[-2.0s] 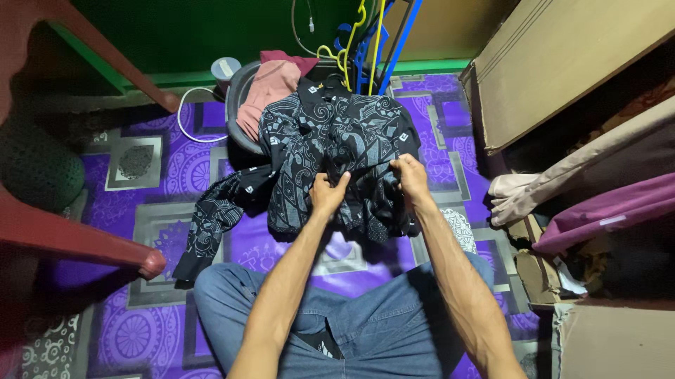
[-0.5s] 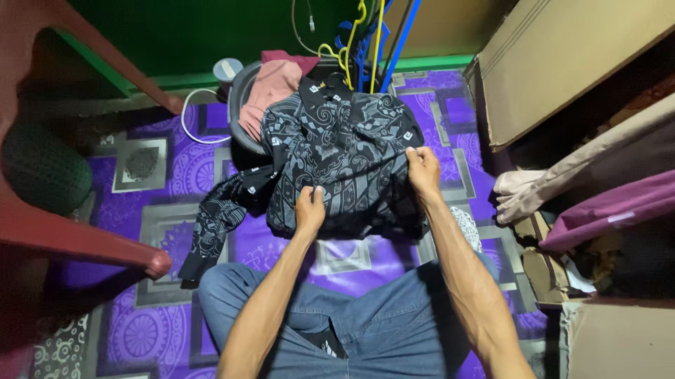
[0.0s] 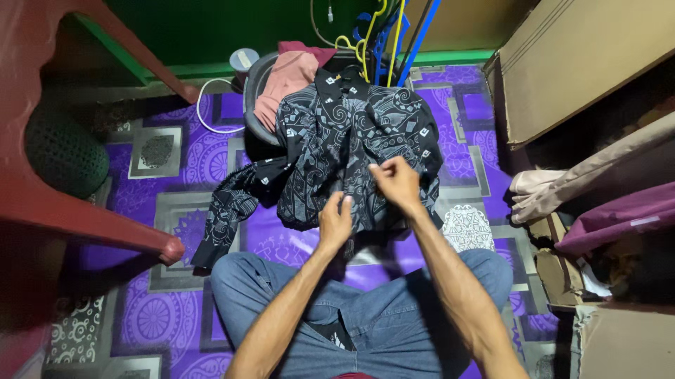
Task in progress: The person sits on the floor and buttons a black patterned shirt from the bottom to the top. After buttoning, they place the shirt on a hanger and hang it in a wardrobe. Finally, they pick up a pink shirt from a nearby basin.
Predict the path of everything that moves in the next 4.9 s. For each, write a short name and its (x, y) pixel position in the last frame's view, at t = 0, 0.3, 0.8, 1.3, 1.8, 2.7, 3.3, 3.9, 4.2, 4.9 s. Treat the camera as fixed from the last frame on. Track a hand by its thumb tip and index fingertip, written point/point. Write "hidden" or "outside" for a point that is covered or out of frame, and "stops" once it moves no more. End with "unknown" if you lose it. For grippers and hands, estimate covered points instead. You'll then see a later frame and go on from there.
left hand: (348, 198)/(345, 195) (357, 201)/(353, 201) (340, 159)/(334, 159) (341, 153)/(334, 152) (334, 158)/(334, 163) (349, 189)/(347, 188) (350, 193)/(347, 190) (357, 202)/(354, 193) (351, 195)/(350, 193) (342, 189)/(346, 192)
right hand: (373, 167)/(386, 169) (361, 175)/(370, 176) (365, 166)/(370, 165) (370, 162)/(374, 163) (362, 173)/(366, 172) (356, 192)/(356, 190) (355, 196)/(354, 194) (362, 198)/(359, 197) (358, 200)/(355, 200) (360, 196)/(360, 191)

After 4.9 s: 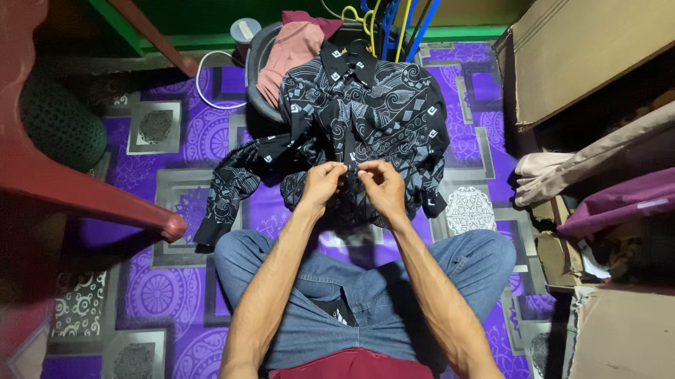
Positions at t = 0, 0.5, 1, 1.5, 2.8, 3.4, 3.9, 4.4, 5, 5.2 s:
left hand: (344, 167)/(348, 171) (354, 185)/(360, 175) (348, 177)/(339, 177) (343, 172)/(346, 163) (348, 174)/(346, 168) (348, 175)/(346, 170) (351, 173)/(350, 171) (346, 169)/(343, 166) (352, 170)/(343, 166) (346, 168)/(337, 162)

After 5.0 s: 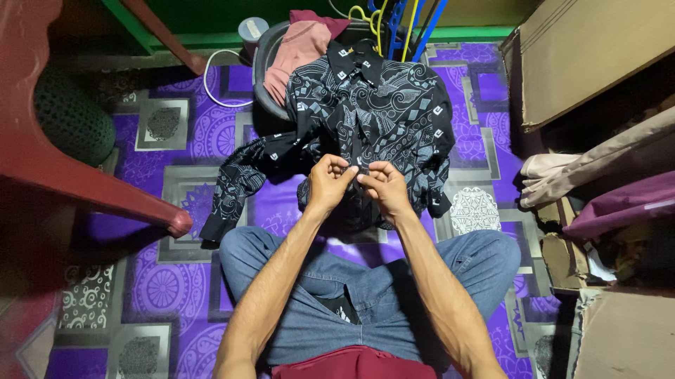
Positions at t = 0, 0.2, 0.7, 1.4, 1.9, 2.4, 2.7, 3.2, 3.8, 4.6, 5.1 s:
black patterned long-sleeve shirt: (364, 135) (365, 133) (359, 134) (359, 133) (351, 114) (347, 107) (349, 103) (355, 111) (364, 118) stops
left hand: (355, 168)/(347, 165) (350, 167)/(341, 161) (347, 156)/(345, 168) (365, 104)/(365, 113) (338, 93)/(337, 94) (314, 88)/(310, 87) (320, 75)/(315, 77) (344, 103)/(338, 101) (349, 101)/(341, 101) (373, 140)/(370, 123) (370, 140)/(367, 130)
right hand: (363, 176)/(369, 166) (362, 178)/(372, 160) (350, 196)/(345, 180) (366, 133)/(374, 138) (381, 63)/(387, 58) (355, 83)/(361, 66) (399, 91)/(417, 91) (400, 125)/(404, 127) (452, 108)/(459, 109) (372, 129)/(377, 128) (382, 134)/(380, 137)

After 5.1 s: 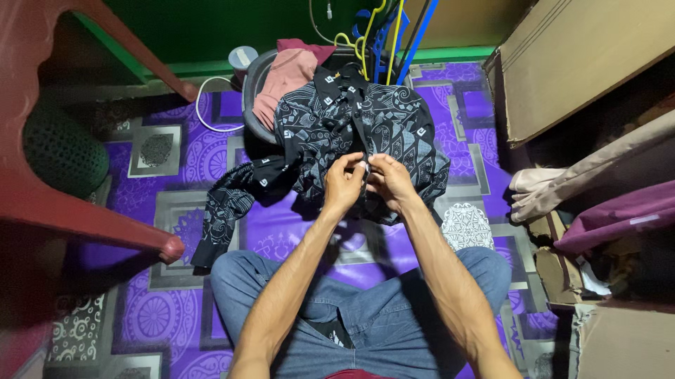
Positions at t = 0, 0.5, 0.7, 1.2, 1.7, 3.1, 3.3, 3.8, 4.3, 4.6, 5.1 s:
left hand: (363, 166)/(360, 156) (356, 158)/(358, 161) (355, 157)/(361, 165) (356, 157)/(363, 167) (351, 155)/(365, 164) (313, 150)/(313, 144) (309, 142)/(308, 136) (354, 175)/(351, 165) (361, 177)/(360, 173) (355, 180)/(354, 180) (356, 177)/(357, 172)
right hand: (374, 160)/(373, 162) (371, 165)/(369, 167) (374, 165)/(371, 166) (374, 163)/(377, 160) (362, 169)/(369, 164) (378, 168)/(380, 165) (370, 166)/(374, 168) (362, 174)/(358, 176) (369, 175)/(371, 181) (385, 170)/(383, 181) (363, 177)/(365, 178)

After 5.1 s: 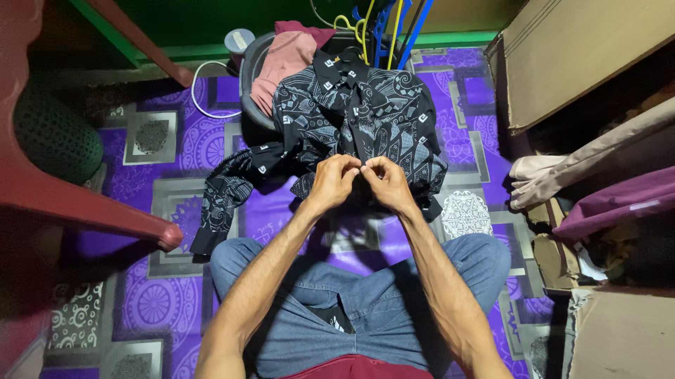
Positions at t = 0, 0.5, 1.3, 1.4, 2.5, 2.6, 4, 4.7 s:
left hand: (356, 168)/(357, 163) (355, 168)/(349, 162) (355, 170)/(350, 165) (354, 167)/(352, 164) (352, 166)/(346, 163) (352, 166)/(347, 163) (342, 150)/(341, 159) (334, 161)/(320, 159)
right hand: (363, 168)/(365, 169) (366, 170)/(362, 168) (361, 176)/(363, 168) (361, 175)/(364, 167) (362, 171)/(362, 167) (362, 171)/(362, 167) (365, 195)/(348, 173) (365, 136)/(374, 115)

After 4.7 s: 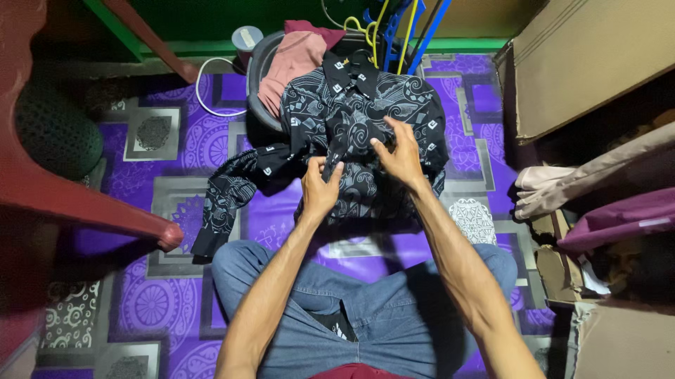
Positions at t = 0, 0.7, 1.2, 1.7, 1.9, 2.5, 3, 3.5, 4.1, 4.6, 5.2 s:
black patterned long-sleeve shirt: (359, 143) (353, 147) (342, 131) (344, 138) (345, 138) (351, 142) (351, 140) (348, 138) (357, 145) (379, 149) (372, 150)
left hand: (342, 166)/(328, 163) (324, 184)/(314, 181) (310, 88)/(301, 77) (296, 99)/(284, 82) (299, 97)/(287, 82) (344, 66)/(340, 59) (301, 87)/(284, 65) (265, 119)/(245, 120) (296, 131)/(290, 132) (342, 99)/(343, 99) (352, 205)/(358, 202)
right hand: (374, 142)/(384, 122) (365, 166)/(362, 158) (368, 75)/(371, 63) (372, 74)/(375, 70) (375, 63)/(379, 59) (391, 70)/(392, 65) (394, 61)/(397, 58) (372, 86)/(377, 85) (352, 146)/(357, 143) (337, 175)/(340, 176) (402, 129)/(385, 127)

